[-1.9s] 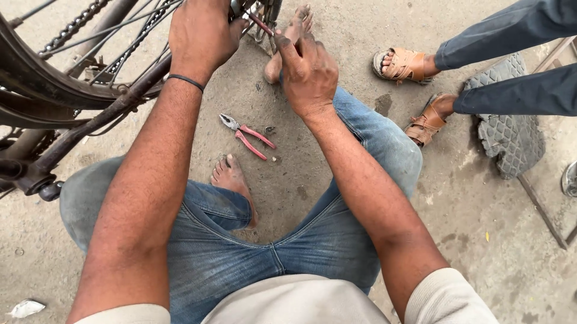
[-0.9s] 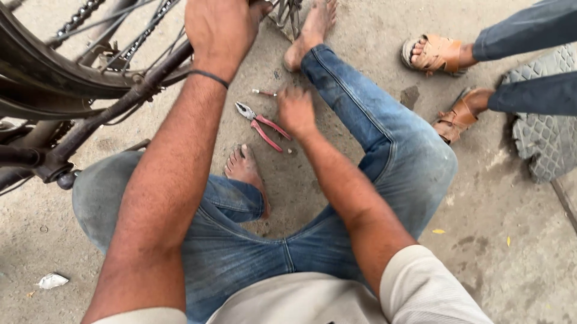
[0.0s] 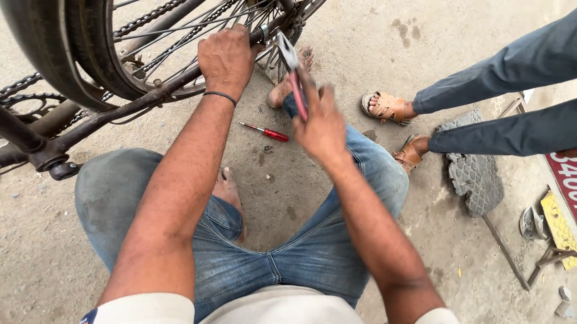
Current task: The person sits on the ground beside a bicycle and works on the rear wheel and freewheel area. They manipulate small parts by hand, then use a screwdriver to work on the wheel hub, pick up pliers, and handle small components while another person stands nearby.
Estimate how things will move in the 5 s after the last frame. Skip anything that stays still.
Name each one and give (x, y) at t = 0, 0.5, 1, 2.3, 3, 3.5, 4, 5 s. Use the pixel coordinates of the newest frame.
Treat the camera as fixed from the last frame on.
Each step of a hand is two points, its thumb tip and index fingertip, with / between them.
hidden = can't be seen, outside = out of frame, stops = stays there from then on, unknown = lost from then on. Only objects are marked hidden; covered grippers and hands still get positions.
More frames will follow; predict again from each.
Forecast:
pink-handled pliers: (294, 74) (276, 54) (278, 51) (240, 88) (242, 89) (239, 88) (237, 90) (229, 104)
left hand: (262, 49)/(236, 42) (258, 46)/(239, 46) (261, 50)/(237, 41) (259, 31)/(253, 25) (256, 34)/(255, 32) (257, 33)/(251, 43) (253, 39)/(244, 46) (258, 50)/(249, 43)
right hand: (307, 119)/(307, 68) (304, 83)/(285, 39) (297, 93)/(287, 46) (218, 113)/(220, 76) (221, 103)/(221, 78) (218, 93)/(220, 83) (218, 89)/(211, 84) (214, 82)/(200, 82)

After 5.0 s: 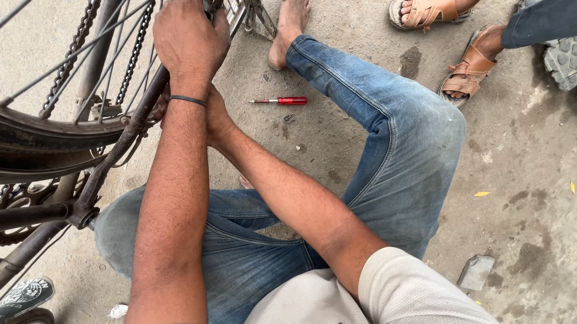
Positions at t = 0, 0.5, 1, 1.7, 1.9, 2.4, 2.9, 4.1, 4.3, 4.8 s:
pink-handled pliers: (210, 96) (212, 103) (235, 144) stops
red-handled screwdriver: (278, 101) (278, 101) (275, 101) (283, 88) (276, 57) (261, 47) (261, 35) (262, 31) (261, 42) (265, 34)
left hand: (218, 12)/(202, 8) (206, 22)/(205, 32) (219, 19)/(207, 24) (206, 22)/outside (212, 25)/outside (214, 26)/(198, 3) (215, 22)/outside (218, 21)/outside (216, 22)/outside (211, 23)/(198, 2)
right hand: (184, 78)/(171, 83) (196, 105)/(195, 105) (272, 105)/(269, 89) (287, 96)/(289, 81) (289, 72)/(293, 58) (273, 65)/(281, 47) (277, 53)/(280, 37) (272, 51)/(276, 38) (270, 57)/(274, 43) (277, 51)/(289, 40)

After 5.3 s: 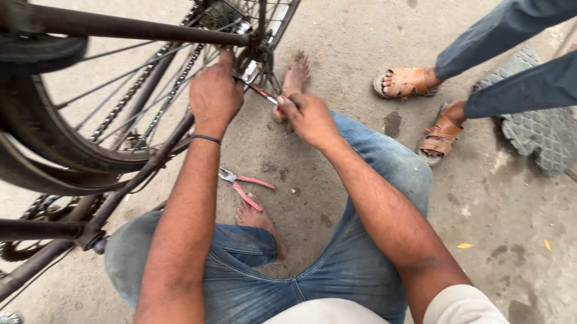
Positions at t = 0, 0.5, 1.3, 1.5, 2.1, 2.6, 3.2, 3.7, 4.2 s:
right hand: (278, 105)/(287, 107) (275, 113)/(284, 101) (276, 112)/(279, 96) (272, 113)/(275, 104) (273, 111)/(273, 97) (274, 111)/(275, 98) (272, 111)/(273, 105) (274, 113)/(277, 100) (272, 114)/(271, 98)

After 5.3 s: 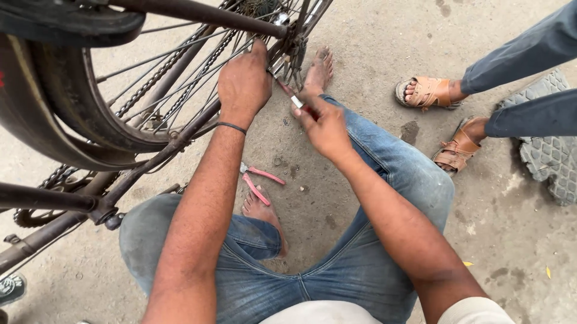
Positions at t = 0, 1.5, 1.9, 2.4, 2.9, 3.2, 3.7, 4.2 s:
red-handled screwdriver: (296, 101) (298, 94) (299, 94) (301, 92) (293, 97) (299, 88) (295, 97) (298, 97)

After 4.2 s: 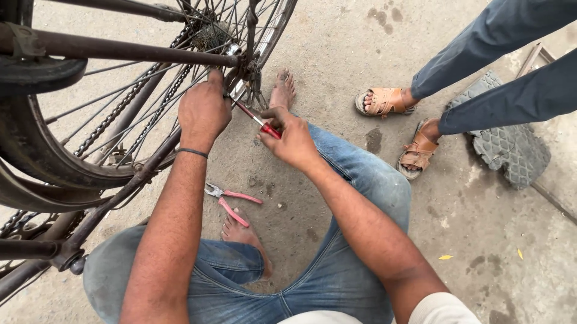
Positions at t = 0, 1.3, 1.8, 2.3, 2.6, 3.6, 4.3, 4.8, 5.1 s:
red-handled screwdriver: (259, 121) (271, 93) (267, 88) (263, 83) (266, 100) (259, 101) stops
left hand: (221, 100)/(216, 87) (234, 62)/(237, 57) (145, 180)/(139, 162) (177, 147)/(177, 135) (221, 83)/(219, 77) (233, 99)/(218, 75) (232, 97)/(218, 73) (229, 93)/(217, 71) (230, 91)/(217, 73)
right hand: (262, 131)/(260, 116) (267, 104)/(266, 90) unknown

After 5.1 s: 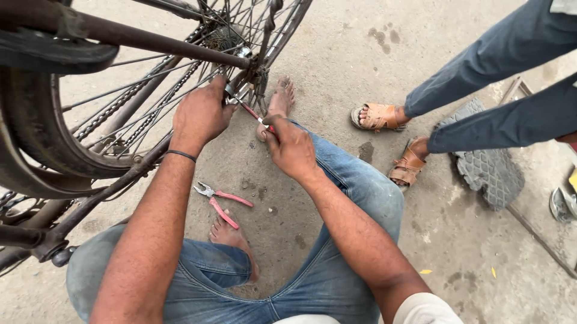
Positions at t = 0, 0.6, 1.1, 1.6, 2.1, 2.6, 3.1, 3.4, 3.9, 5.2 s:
pink-handled pliers: (218, 200) (218, 200) (218, 200) (218, 200) (218, 200) (218, 200) (218, 200) (218, 200) (226, 206) (227, 130)
left hand: (232, 107)/(220, 87) (230, 103)/(221, 87) (227, 103)/(220, 87) (226, 104)/(219, 86) (230, 103)/(219, 89) (228, 102)/(218, 92) (227, 102)/(216, 91) (229, 101)/(219, 87) (229, 190)/(227, 189) (231, 135)/(235, 116)
right hand: (267, 131)/(268, 119) (262, 137)/(273, 122) (270, 133)/(270, 119) (262, 131)/(265, 119) (262, 132)/(262, 128) (263, 134)/(269, 123) (264, 135)/(269, 122) (260, 132)/(264, 132) (263, 135)/(270, 126) (268, 131)/(274, 126)

